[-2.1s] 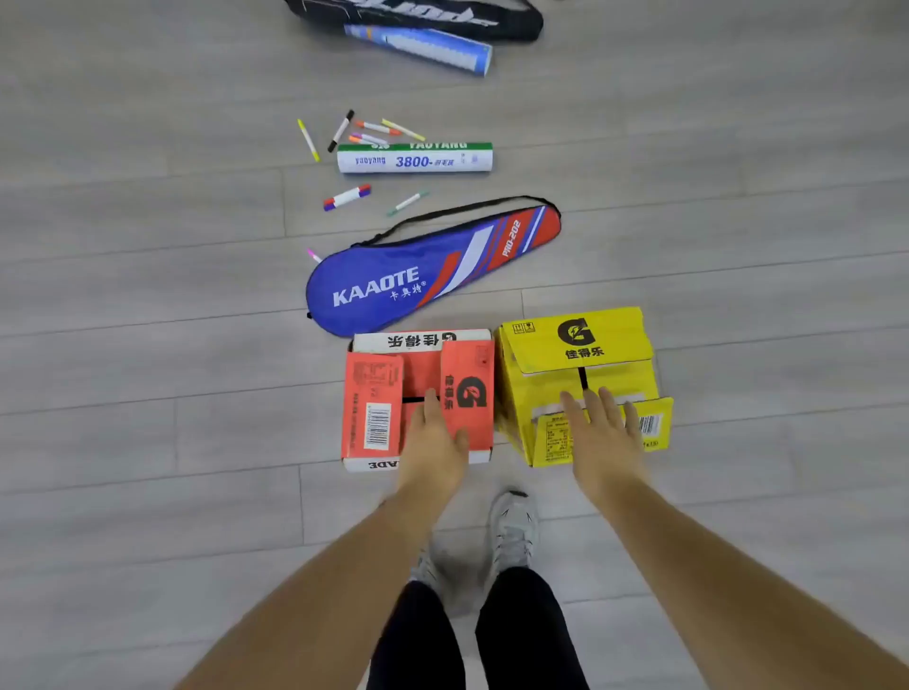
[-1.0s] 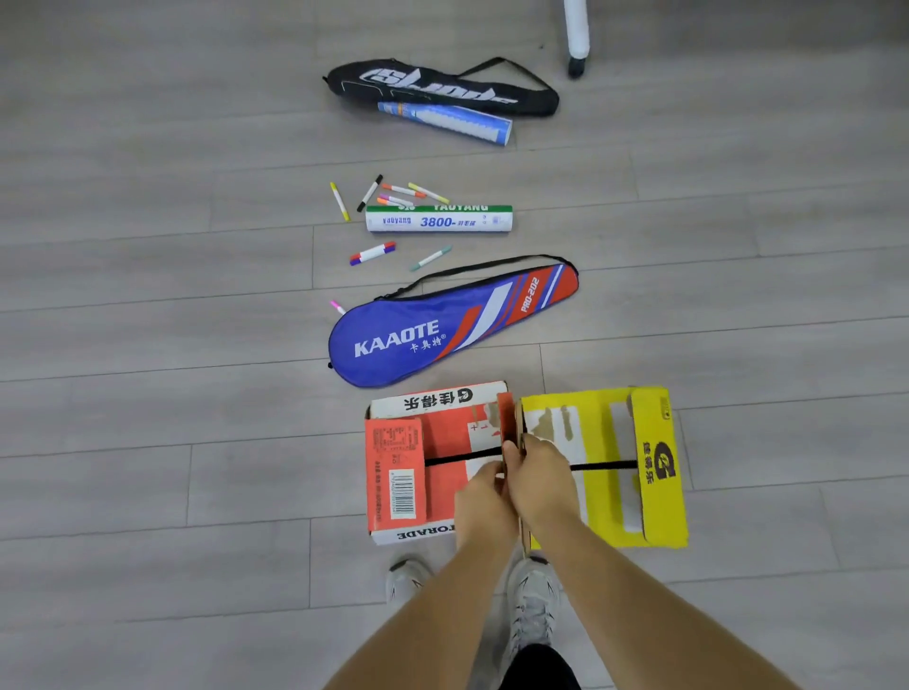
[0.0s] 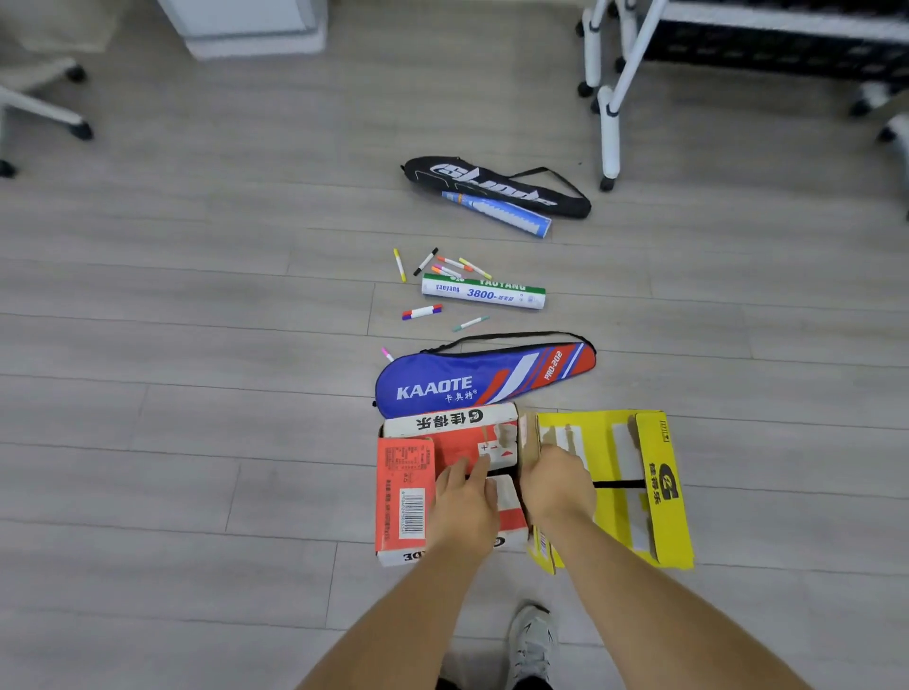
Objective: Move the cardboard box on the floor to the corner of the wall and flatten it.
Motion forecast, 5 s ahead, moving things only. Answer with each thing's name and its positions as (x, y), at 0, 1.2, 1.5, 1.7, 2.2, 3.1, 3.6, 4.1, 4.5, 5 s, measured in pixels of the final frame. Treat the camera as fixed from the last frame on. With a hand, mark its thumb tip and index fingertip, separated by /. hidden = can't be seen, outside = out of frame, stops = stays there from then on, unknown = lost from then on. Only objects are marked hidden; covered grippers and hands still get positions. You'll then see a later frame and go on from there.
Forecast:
red Gatorade cardboard box: (450, 481) outside outside outside outside outside outside outside outside outside
yellow Gatorade cardboard box: (611, 488) outside outside outside outside outside outside outside outside outside
left hand: (486, 481)/(482, 454) outside outside outside outside outside outside outside outside outside
right hand: (539, 455)/(536, 468) outside outside outside outside outside outside outside outside outside

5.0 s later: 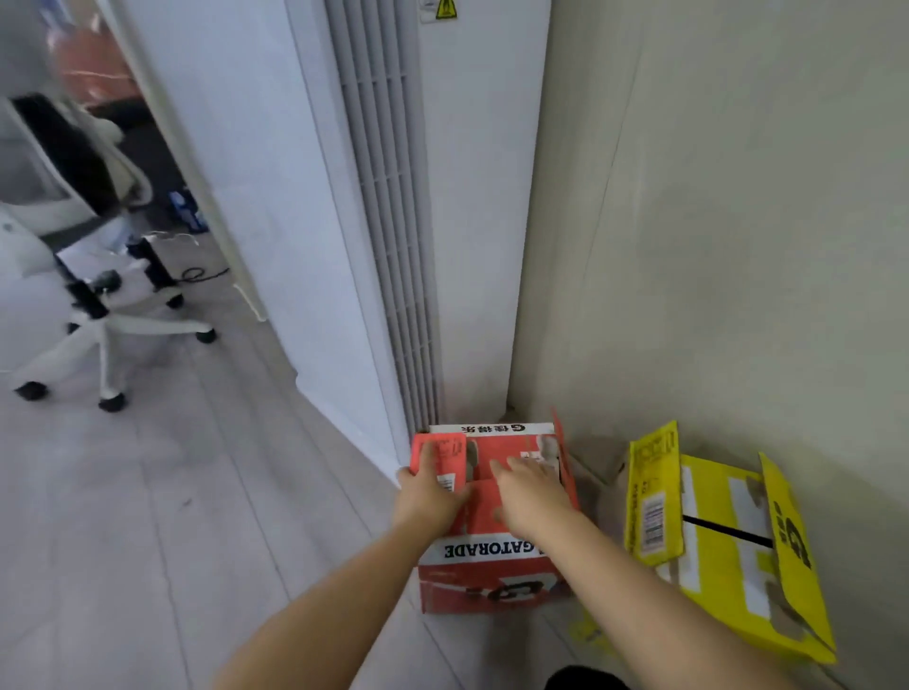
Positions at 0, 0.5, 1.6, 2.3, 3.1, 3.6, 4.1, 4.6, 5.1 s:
red Gatorade cardboard box: (493, 518) (362, 567) (431, 537) (485, 520) (485, 517) (497, 520) (473, 530) (452, 543) (432, 566)
left hand: (478, 483)/(438, 444) (306, 531)/(267, 502) (421, 499)/(424, 511) (355, 571)/(349, 568) (330, 575)/(346, 570) (385, 609)/(398, 552) (338, 662)/(341, 655) (316, 649)/(322, 616) outside
right hand: (502, 505)/(496, 465) (341, 608)/(330, 516) (468, 607)/(446, 556) (416, 608)/(404, 557) (381, 577)/(394, 590) (400, 577)/(418, 586) (359, 603)/(378, 617) (320, 614)/(339, 621) (292, 634)/(296, 629)

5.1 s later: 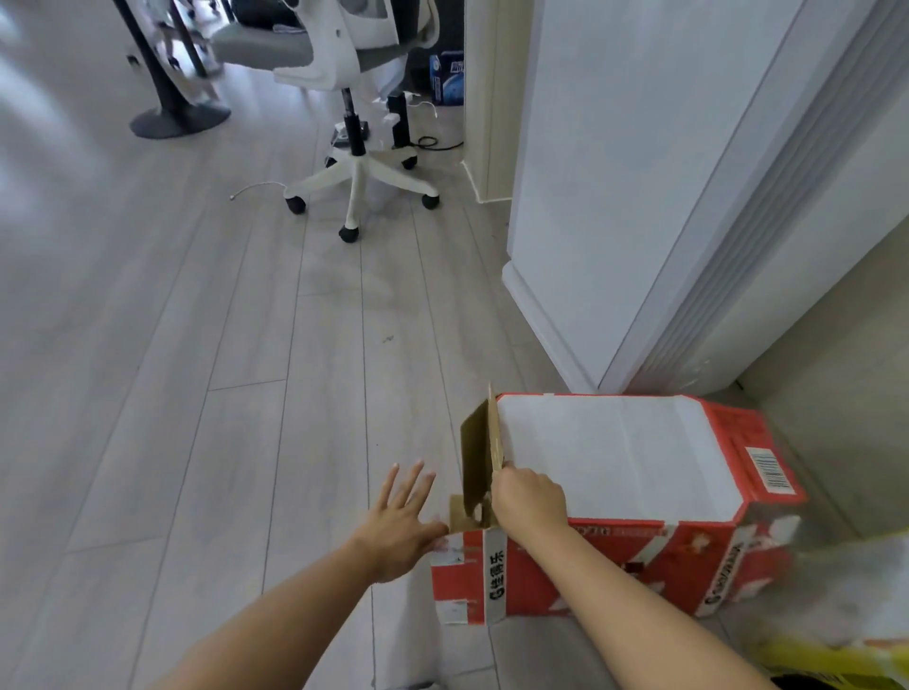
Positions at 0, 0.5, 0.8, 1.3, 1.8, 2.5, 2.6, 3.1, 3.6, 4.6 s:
red Gatorade cardboard box: (622, 502) (596, 521) (588, 538) (611, 557) (587, 622) stops
yellow Gatorade cardboard box: (838, 619) (838, 619) (838, 619) (838, 619) outside outside outside outside outside (704, 450)
left hand: (446, 547)/(447, 530) (469, 523)/(475, 484) (493, 559)/(505, 522) (688, 514)/(696, 481) outside outside outside outside outside (585, 338)/(627, 301)
right hand: (500, 489)/(502, 487) (509, 534)/(503, 495) (552, 598)/(549, 557) (754, 515)/(740, 498) outside outside outside outside outside (787, 444)/(812, 443)

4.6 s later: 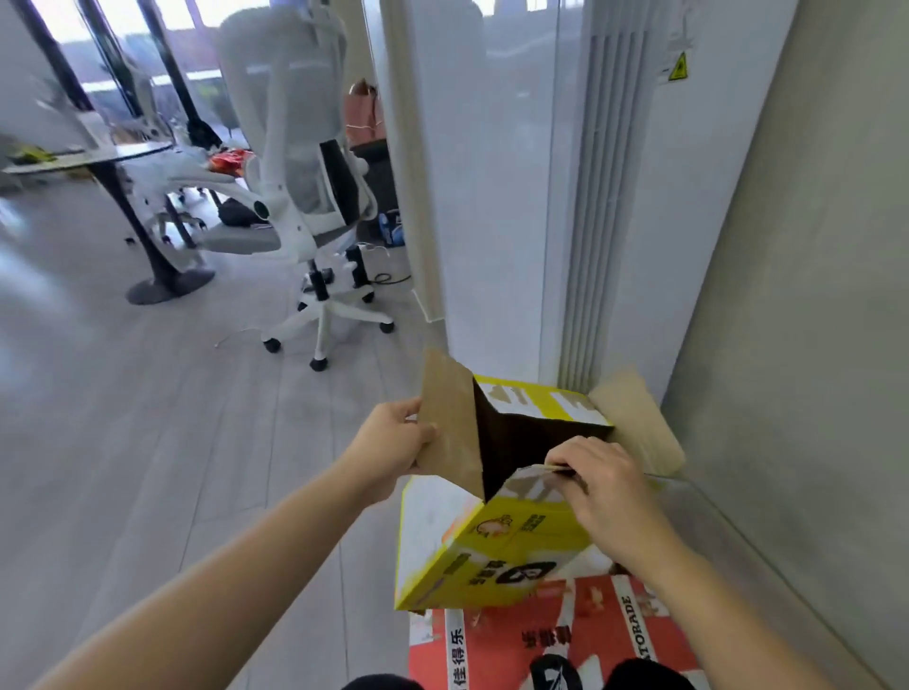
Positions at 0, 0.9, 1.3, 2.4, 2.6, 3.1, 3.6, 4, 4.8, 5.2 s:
red Gatorade cardboard box: (547, 626) (547, 626) (547, 626) (547, 626) (547, 626) (547, 626) (547, 626) (547, 626) (547, 626) outside
yellow Gatorade cardboard box: (511, 491) (496, 545) (509, 541) (494, 536) (497, 534) (497, 539) (495, 588) (490, 597) (511, 606) (535, 610)
left hand: (433, 434)/(450, 410) (474, 516)/(472, 501) (393, 548)/(377, 551) (391, 552)/(377, 529) (380, 539)/(369, 519) (396, 544)/(403, 512) (400, 587)/(414, 546) (391, 587)/(357, 553) (421, 654)/(403, 604) (450, 659)/(430, 614)
right hand: (548, 479)/(551, 475) (584, 567)/(583, 549) (540, 594)/(495, 553) (536, 564)/(531, 525) (536, 564)/(530, 526) (529, 569)/(526, 527) (531, 623)/(533, 582) (527, 656)/(532, 603) outside/(562, 660) outside

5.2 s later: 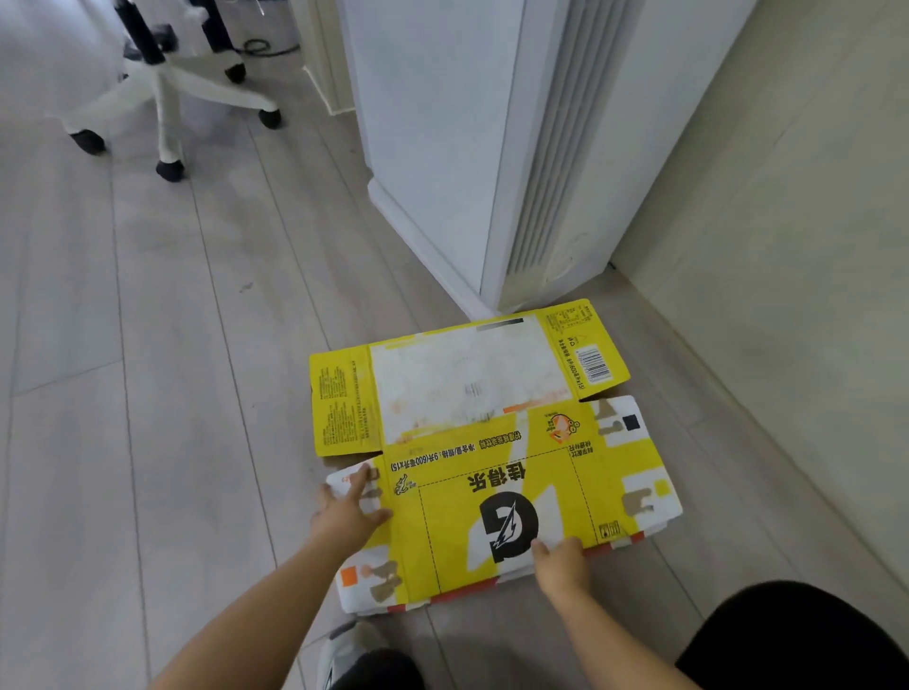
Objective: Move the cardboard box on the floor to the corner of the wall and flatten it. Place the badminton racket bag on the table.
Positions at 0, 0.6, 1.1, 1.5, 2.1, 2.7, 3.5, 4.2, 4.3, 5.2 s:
red Gatorade cardboard box: (511, 576) (555, 464) (574, 451) (571, 444) (465, 477) stops
yellow Gatorade cardboard box: (486, 448) (557, 431) (588, 409) (588, 410) (580, 415) stops
left hand: (390, 508)/(364, 464) (487, 500)/(473, 452) (538, 476)/(514, 429) (523, 458)/(480, 430) (442, 331)/(427, 323) unknown
right hand: (533, 547)/(556, 554) (572, 518)/(590, 546) (607, 510)/(628, 514) (608, 506)/(648, 505) (550, 348)/(568, 331) unknown

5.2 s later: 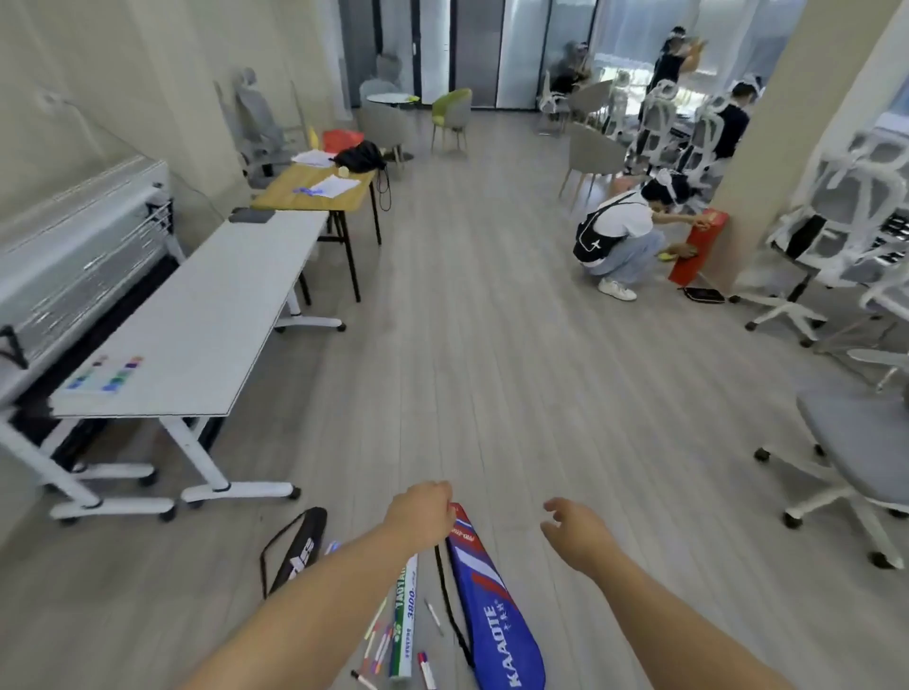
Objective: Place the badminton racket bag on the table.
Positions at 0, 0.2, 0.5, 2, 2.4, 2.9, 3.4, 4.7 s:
blue and red KAAOTE racket bag: (490, 605) (490, 605) (490, 605) (490, 605) (490, 605) (493, 594) (469, 560) (269, 635)
left hand: (450, 507)/(441, 504) (444, 493)/(436, 492) (438, 467)/(432, 469) unknown
right hand: (543, 521)/(548, 505) (532, 495)/(534, 480) (505, 470)/(502, 460) unknown

